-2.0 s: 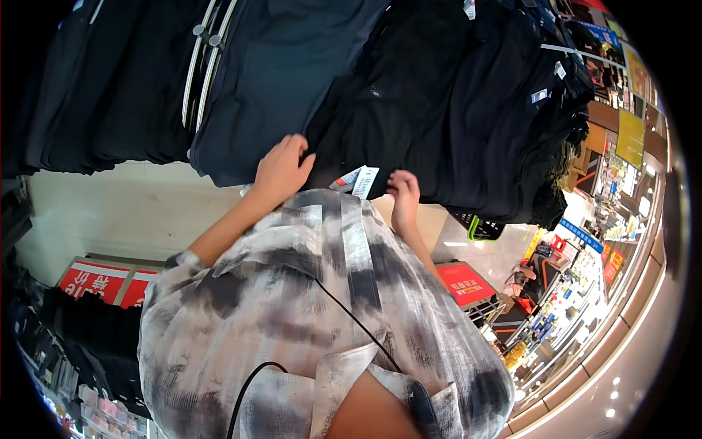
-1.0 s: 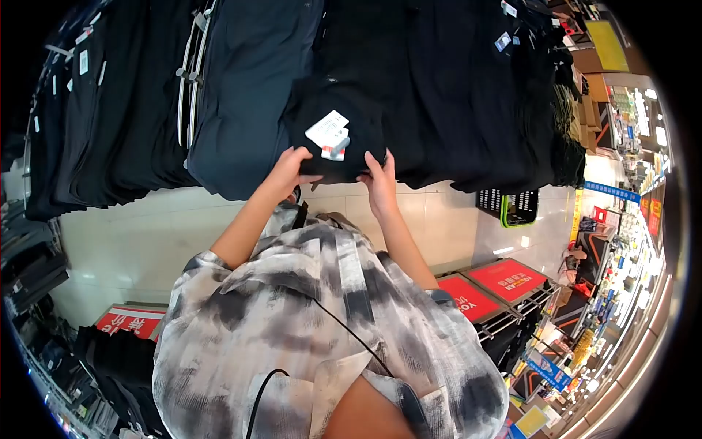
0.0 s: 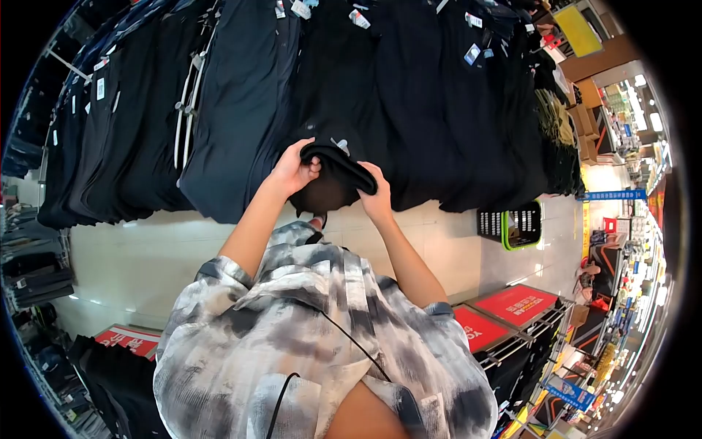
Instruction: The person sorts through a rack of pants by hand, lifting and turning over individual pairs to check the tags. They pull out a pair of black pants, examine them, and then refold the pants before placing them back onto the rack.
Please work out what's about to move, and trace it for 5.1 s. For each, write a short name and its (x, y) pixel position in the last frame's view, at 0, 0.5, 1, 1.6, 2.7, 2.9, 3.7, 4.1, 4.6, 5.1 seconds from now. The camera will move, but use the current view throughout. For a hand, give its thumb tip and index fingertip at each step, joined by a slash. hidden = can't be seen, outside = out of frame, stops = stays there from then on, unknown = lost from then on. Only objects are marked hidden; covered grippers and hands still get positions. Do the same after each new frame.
black pants: (331, 165) (349, 84) (340, 77) (335, 81) (327, 109) stops
left hand: (313, 139)/(314, 151) (326, 1)/(336, 8) outside (346, 23)/(348, 8) (291, 266)/(277, 248) (284, 288)/(268, 273) (246, 319)/(246, 315) (210, 278)/(214, 275) (165, 219)/(167, 213) (175, 119)/(167, 107)
right hand: (355, 185)/(359, 167) (391, 27)/(392, 22) outside (343, 38)/(351, 20) (327, 153)/(329, 144) (326, 150)/(332, 140) (326, 151)/(329, 136) (326, 166)/(328, 155) (324, 157)/(328, 147) (246, 26)/(243, 16)

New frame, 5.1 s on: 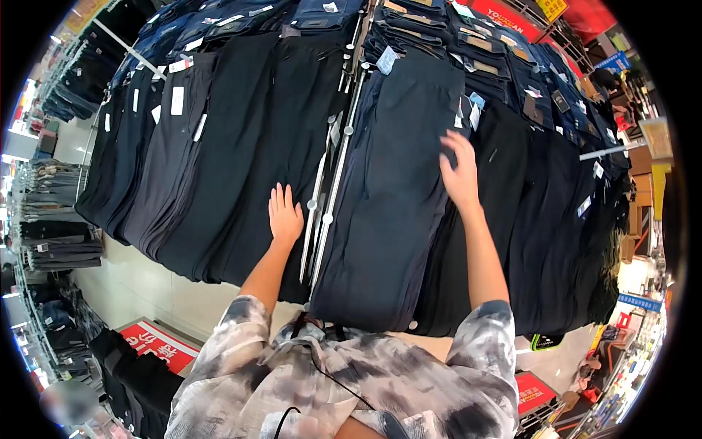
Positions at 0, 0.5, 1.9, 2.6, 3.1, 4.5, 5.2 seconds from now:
dark slate-blue pants: (395, 187) (407, 190) (402, 212) (405, 203) (386, 241) (363, 263) (370, 252)
left hand: (297, 205)/(286, 186) (294, 206)/(284, 184) (295, 206)/(285, 186) (293, 205)/(284, 186) (288, 230)/(291, 222) (336, 310)/(338, 295) (344, 311)/(342, 295)
right hand: (443, 158)/(444, 140) (415, 87)/(408, 64) (433, 128)/(427, 108) (457, 121)/(451, 122) (406, 272)/(412, 255) (350, 335)/(348, 329) (339, 297)/(339, 291)

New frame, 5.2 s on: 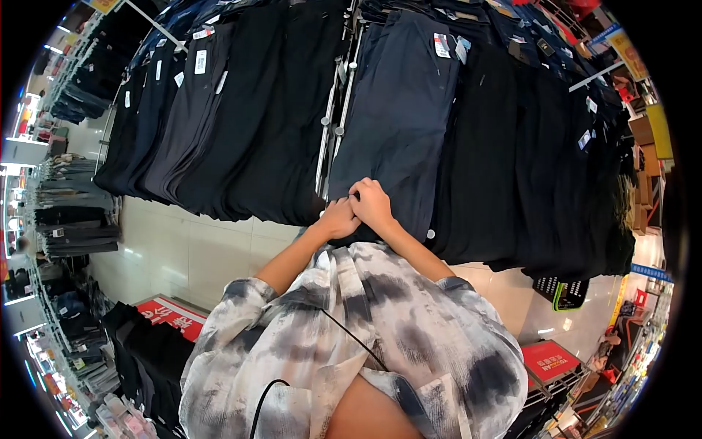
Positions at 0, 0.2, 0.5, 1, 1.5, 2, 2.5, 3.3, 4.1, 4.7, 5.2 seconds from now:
dark slate-blue pants: (384, 192) (387, 192) (381, 191) (386, 184) (384, 180) (370, 178) (370, 193) (395, 170) (403, 171) (402, 171) (382, 178)
left hand: (360, 216)/(358, 204) (358, 216)/(359, 204) (358, 208)/(352, 209) (359, 195)/(358, 197) (367, 198)/(368, 189) (338, 196)/(336, 189) (344, 236)/(355, 208) (383, 132)/(398, 122) (413, 152)/(410, 127) (409, 151)/(408, 124) (368, 164)/(378, 165)
right hand: (354, 197)/(353, 191) (357, 195)/(359, 192) (349, 204)/(351, 202) (368, 196)/(371, 193) (364, 204)/(365, 201) (367, 218)/(365, 205) (377, 211)/(371, 197) (429, 154)/(435, 142) (443, 128)/(440, 126) (442, 125)/(442, 121) (414, 164)/(423, 138)

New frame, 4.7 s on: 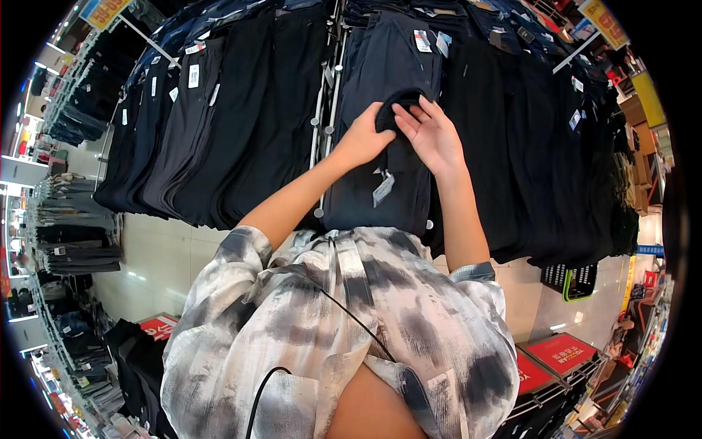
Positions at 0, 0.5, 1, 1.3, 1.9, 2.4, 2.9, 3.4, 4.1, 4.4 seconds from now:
dark slate-blue pants: (389, 154) (371, 165) (368, 167) (372, 169) (379, 174) (387, 179) (394, 178) (394, 182) stops
left hand: (394, 133)/(392, 109) (355, 152)/(367, 153) (355, 152)/(371, 165) (363, 156)/(374, 165) (374, 174)/(354, 141) (372, 180)/(373, 154) (381, 179)/(381, 170) (390, 187)/(384, 172) (367, 175)/(377, 179) (373, 190)/(375, 188)
right hand: (423, 101)/(423, 99) (402, 148)/(408, 122) (350, 205)/(354, 171) (392, 173)/(388, 164) (419, 174)/(404, 164) (425, 171)/(408, 166) (431, 173)/(416, 167) (432, 171)/(413, 166) (436, 172)/(425, 162) (438, 172)/(427, 161)

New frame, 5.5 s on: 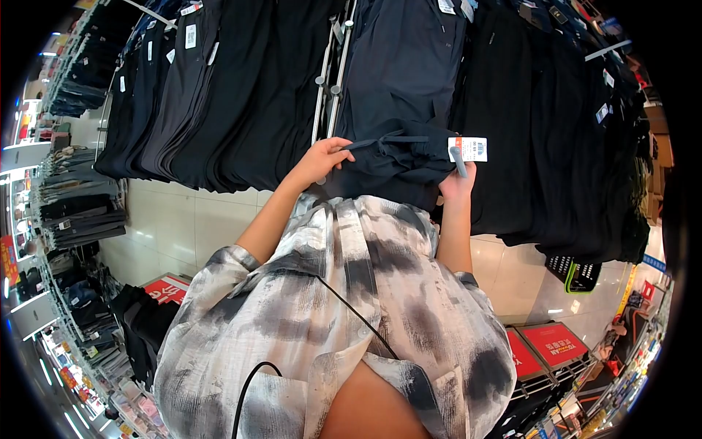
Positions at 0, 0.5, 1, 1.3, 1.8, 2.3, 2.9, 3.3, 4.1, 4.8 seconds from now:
dark slate-blue pants: (400, 156) (400, 156) (400, 154) (401, 151) (418, 118) (407, 121) (393, 109) (411, 41) (410, 66) (412, 77)
left hand: (349, 152)/(354, 149) (344, 152)/(346, 153) (342, 145)/(334, 129) (364, 151)/(356, 142) (416, 111)/(422, 98) (413, 118)/(411, 89) (369, 82)/(382, 53) unknown
right hand: (464, 150)/(455, 135) (463, 149)/(453, 135) (463, 146)/(449, 134) (463, 147)/(454, 134) (431, 131)/(445, 98) (413, 137)/(417, 94) (455, 122)/(457, 106) outside outside outside

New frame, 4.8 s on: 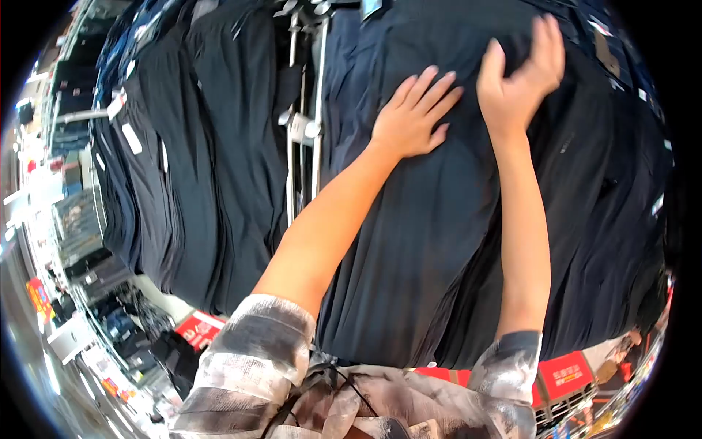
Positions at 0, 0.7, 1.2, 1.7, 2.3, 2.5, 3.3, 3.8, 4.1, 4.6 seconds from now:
dark slate-blue pants: (428, 176) (446, 191) stops
black drawstring pants: (247, 143) (247, 143) (247, 143) (247, 143) (247, 143) (247, 143) (286, 155) (289, 217) (301, 240) (295, 228)
left hand: (445, 125)/(460, 91) (300, 286)/(295, 269) (242, 350)/(248, 351) (258, 350)/(265, 352) (245, 338)/(251, 340) (240, 336)/(245, 338) (218, 319)/(222, 318) (153, 295)/(159, 287) (212, 280)/(202, 260) (204, 297)/(202, 276)
right hand: (494, 35)/(533, 17) (385, 243)/(382, 219) (349, 316)/(358, 300) (333, 327)/(333, 312) (298, 131)/(297, 114) (281, 27)/(303, 13) (179, 47)/(193, 29) (194, 290)/(186, 281) (230, 326)/(228, 315) (228, 303)/(233, 289)

